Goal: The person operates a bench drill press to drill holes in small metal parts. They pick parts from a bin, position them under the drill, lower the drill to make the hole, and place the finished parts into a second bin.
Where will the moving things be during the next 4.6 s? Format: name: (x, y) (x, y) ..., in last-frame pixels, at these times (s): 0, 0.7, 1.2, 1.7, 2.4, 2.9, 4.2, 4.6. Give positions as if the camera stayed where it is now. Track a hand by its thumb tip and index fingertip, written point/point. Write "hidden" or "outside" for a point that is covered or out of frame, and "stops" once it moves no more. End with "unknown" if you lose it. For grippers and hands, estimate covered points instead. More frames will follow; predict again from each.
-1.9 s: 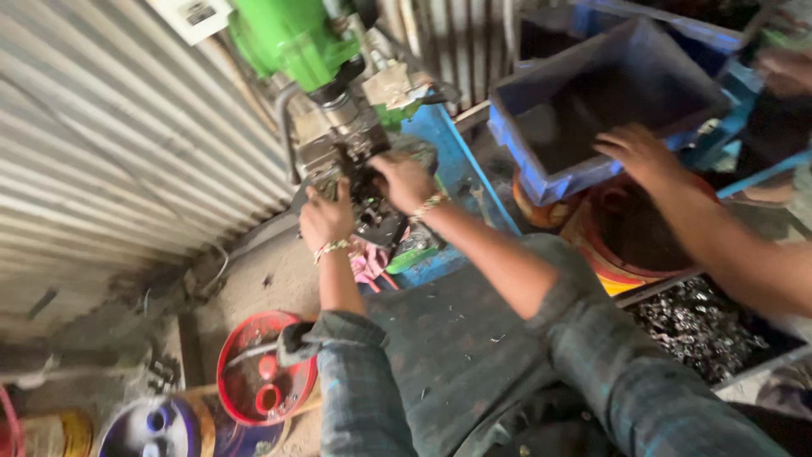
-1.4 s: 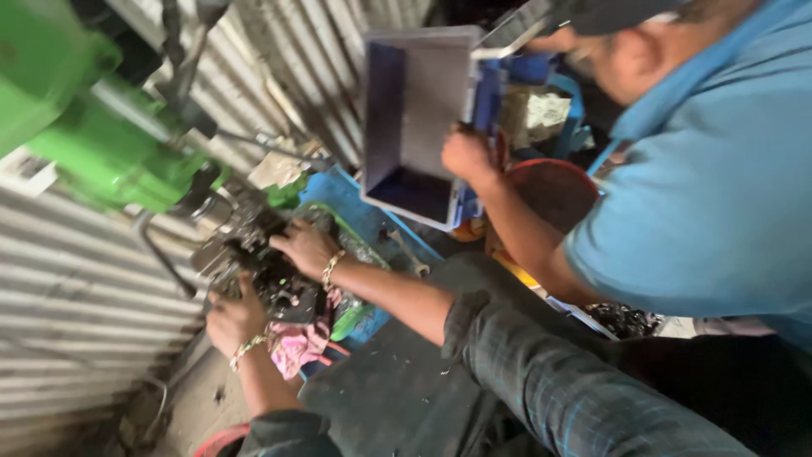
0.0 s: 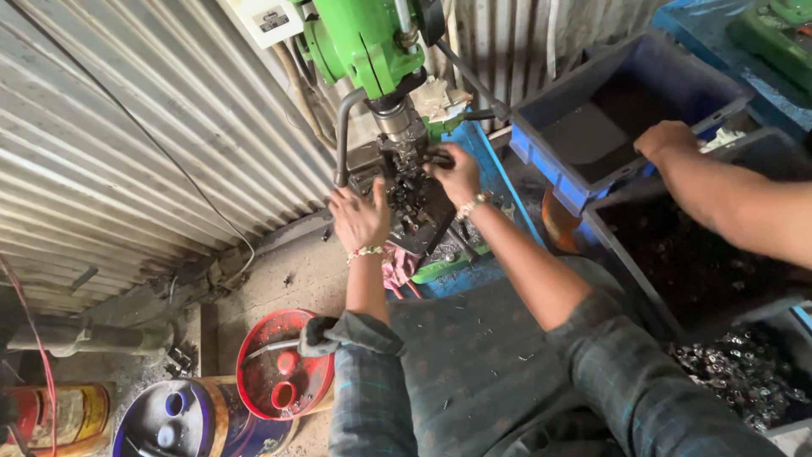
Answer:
drill press feed handle: (467, 74) hidden hidden hidden (479, 21) (490, 21) (487, 28) (483, 38)
metal fixture clamp lever: (345, 206) (334, 175) (327, 174) (324, 180) (334, 180) (344, 173) stops
small dark metal part: (434, 157) hidden hidden hidden hidden (413, 157) stops
left hand: (379, 177)/(339, 182) (351, 160)/(343, 159) (346, 162)/(328, 171) (343, 163)/(328, 173) (354, 166)/(341, 160) (363, 160)/(347, 151) stops

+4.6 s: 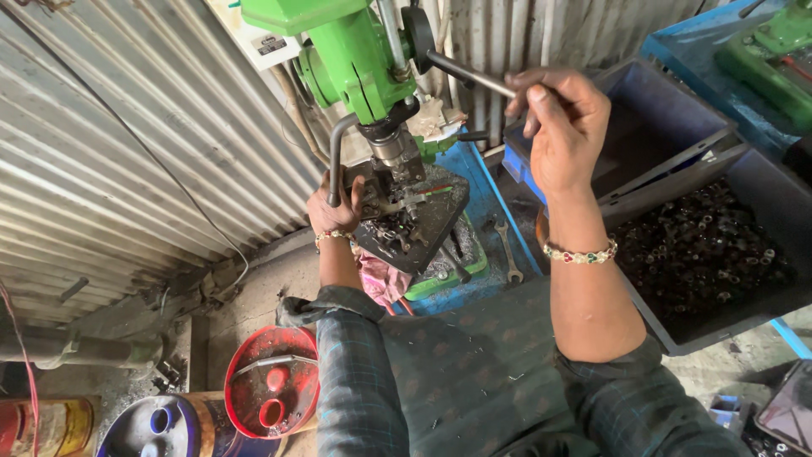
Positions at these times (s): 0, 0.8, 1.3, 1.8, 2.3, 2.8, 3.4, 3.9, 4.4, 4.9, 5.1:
drill press feed handle: (476, 76) (435, 25) (435, 25) (435, 25) (435, 25) (435, 25) (435, 25) (435, 25) (441, 40) (448, 56) (446, 59)
metal fixture clamp lever: (339, 190) (335, 231) (334, 231) (337, 232) (336, 227) (337, 224) (336, 221) (337, 194) stops
small dark metal part: hidden hidden hidden (438, 218) (446, 220) (422, 186) (412, 182) stops
left hand: (360, 176)/(343, 169) (367, 194)/(331, 204) (371, 196)/(336, 202) (370, 196)/(334, 199) (371, 196)/(332, 195) (373, 196)/(333, 192) (375, 196)/(340, 196) (365, 185)/(333, 165) (362, 189)/(342, 165) stops
right hand: (535, 92)/(526, 89) (404, 186)/(409, 165) (472, 191)/(477, 175) (433, 220)/(434, 214) (435, 224)/(434, 217) (418, 179)/(424, 179) (410, 162)/(416, 163) (534, 124)/(540, 117) unknown

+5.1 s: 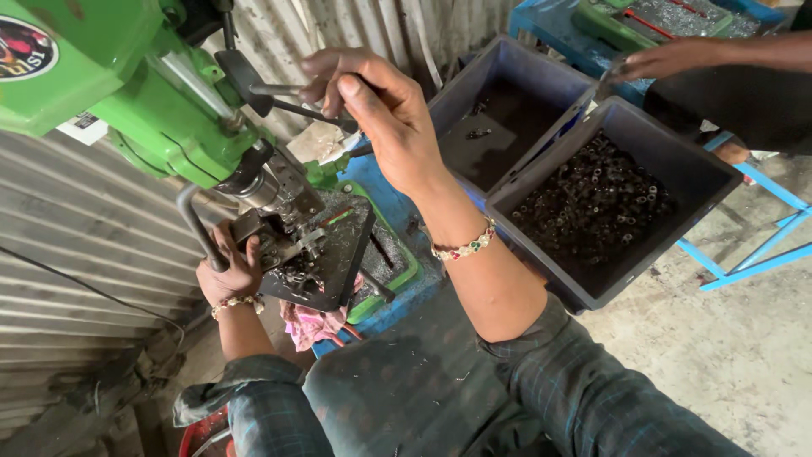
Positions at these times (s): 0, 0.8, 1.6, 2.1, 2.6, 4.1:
drill press feed handle: (285, 90) (314, 86) (318, 90) (321, 91) (336, 110) hidden
metal fixture clamp lever: (232, 250) (239, 245) (237, 243) (236, 244) (234, 245) (236, 272)
left hand: (256, 236)/(229, 219) (263, 229)/(228, 212) (264, 228)/(231, 211) (259, 227)/(229, 210) (255, 226)/(224, 210) (263, 236)/(223, 248)
right hand: (350, 83)/(321, 74) (375, 89)/(355, 74) (381, 99)/(362, 84) (385, 104)/(370, 95) (395, 134)/(383, 116) (325, 239)/(326, 229)

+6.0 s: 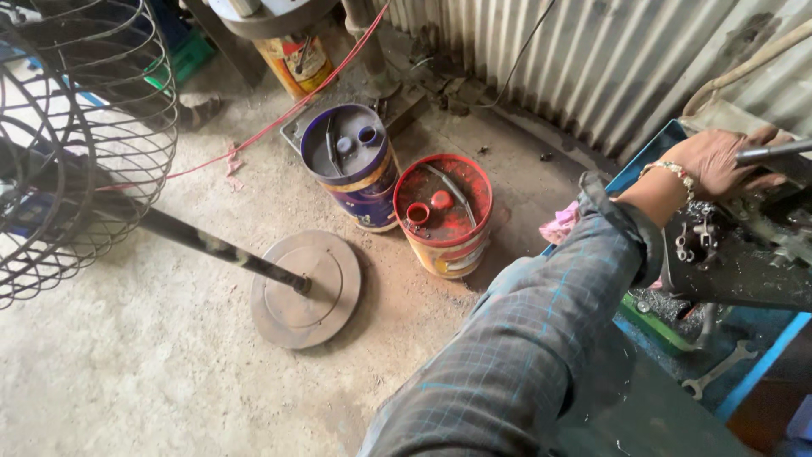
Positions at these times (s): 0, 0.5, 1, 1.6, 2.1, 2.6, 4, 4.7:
metal fixture clamp lever: (749, 163) (747, 162) (713, 167) (712, 165) (740, 161) (712, 168) (644, 187) (661, 189)
small dark metal part: hidden hidden (792, 235) (792, 235) hidden hidden (789, 255) hidden
left hand: (810, 177)/outside (802, 178)/(794, 132) (751, 186)/(758, 152) (748, 184)/(753, 154) (788, 182)/(790, 143) (752, 187)/(755, 148) (710, 195)/(663, 159) (728, 200)/(681, 169)

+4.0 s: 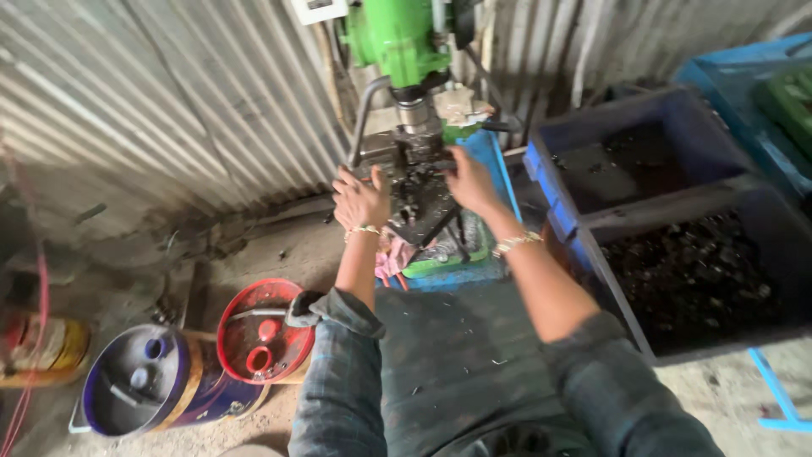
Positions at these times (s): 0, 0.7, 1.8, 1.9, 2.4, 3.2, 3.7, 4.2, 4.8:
drill press feed handle: hidden hidden hidden hidden outside (517, 28) (511, 35) (511, 41) (509, 45)
metal fixture clamp lever: (348, 196) (356, 188) (357, 188) (357, 185) (355, 161) stops
left hand: (378, 170)/(341, 172) (387, 165)/(354, 169) (389, 165)/(356, 167) (390, 164)/(357, 167) (376, 148)/(348, 127) (376, 148)/(360, 136) (375, 149)/(360, 154) (376, 149)/(360, 150) (376, 149)/(358, 147)
right hand: (438, 164)/(441, 142) (521, 159)/(528, 145) (424, 167)/(423, 154) (422, 162)/(427, 148) (536, 122)/(552, 114) (579, 31)/(583, 19) (574, 49)/(576, 44) (574, 64)/(578, 60) (570, 77)/(577, 70)

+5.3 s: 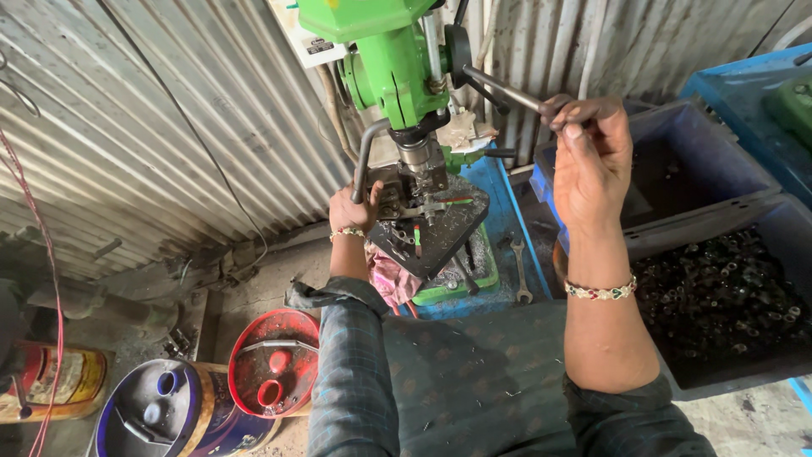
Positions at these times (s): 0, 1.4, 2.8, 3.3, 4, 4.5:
drill press feed handle: (507, 90) hidden hidden hidden (501, 31) (494, 70)
metal fixture clamp lever: (359, 194) (354, 227) (359, 222) (358, 217) (356, 196) (356, 198)
left hand: (381, 181)/(363, 174) (390, 198)/(356, 202) (391, 196)/(361, 199) (384, 196)/(347, 180) (377, 185)/(367, 167) (377, 184)/(366, 166)
right hand: (566, 126)/(574, 120) (466, 222)/(463, 214) (424, 197)/(427, 197) (454, 184)/(457, 181) outside (562, 68)/(548, 57)

